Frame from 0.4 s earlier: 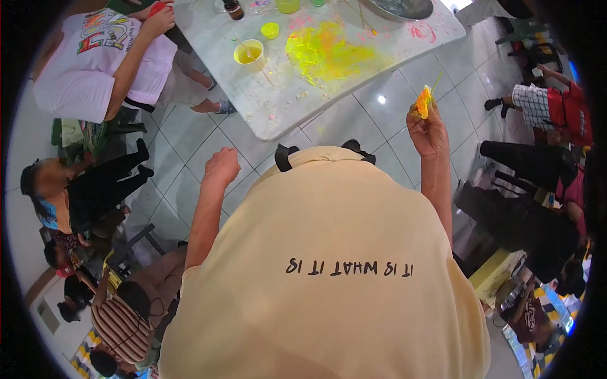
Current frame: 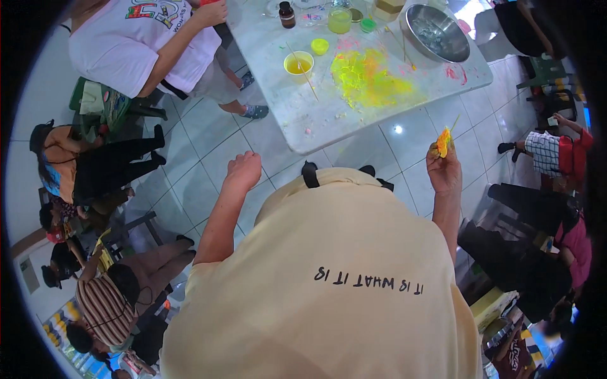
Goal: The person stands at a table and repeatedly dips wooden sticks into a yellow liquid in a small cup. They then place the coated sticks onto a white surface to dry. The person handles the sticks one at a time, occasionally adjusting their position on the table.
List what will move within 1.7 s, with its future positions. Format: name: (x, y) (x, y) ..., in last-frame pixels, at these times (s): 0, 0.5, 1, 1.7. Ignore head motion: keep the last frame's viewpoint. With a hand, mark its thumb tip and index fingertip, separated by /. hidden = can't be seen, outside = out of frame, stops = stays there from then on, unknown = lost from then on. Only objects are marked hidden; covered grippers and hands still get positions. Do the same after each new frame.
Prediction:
yellow-orange flower on a thin stick: (444, 143) (420, 164) (425, 173) (447, 176)
left hand: (255, 172)/(254, 164) (269, 147)/(272, 141) (273, 166)/(271, 163) (384, 137)/(397, 124)
right hand: (448, 143)/(444, 133) (424, 166)/(422, 155) (427, 173)/(425, 164) (450, 177)/(447, 170)

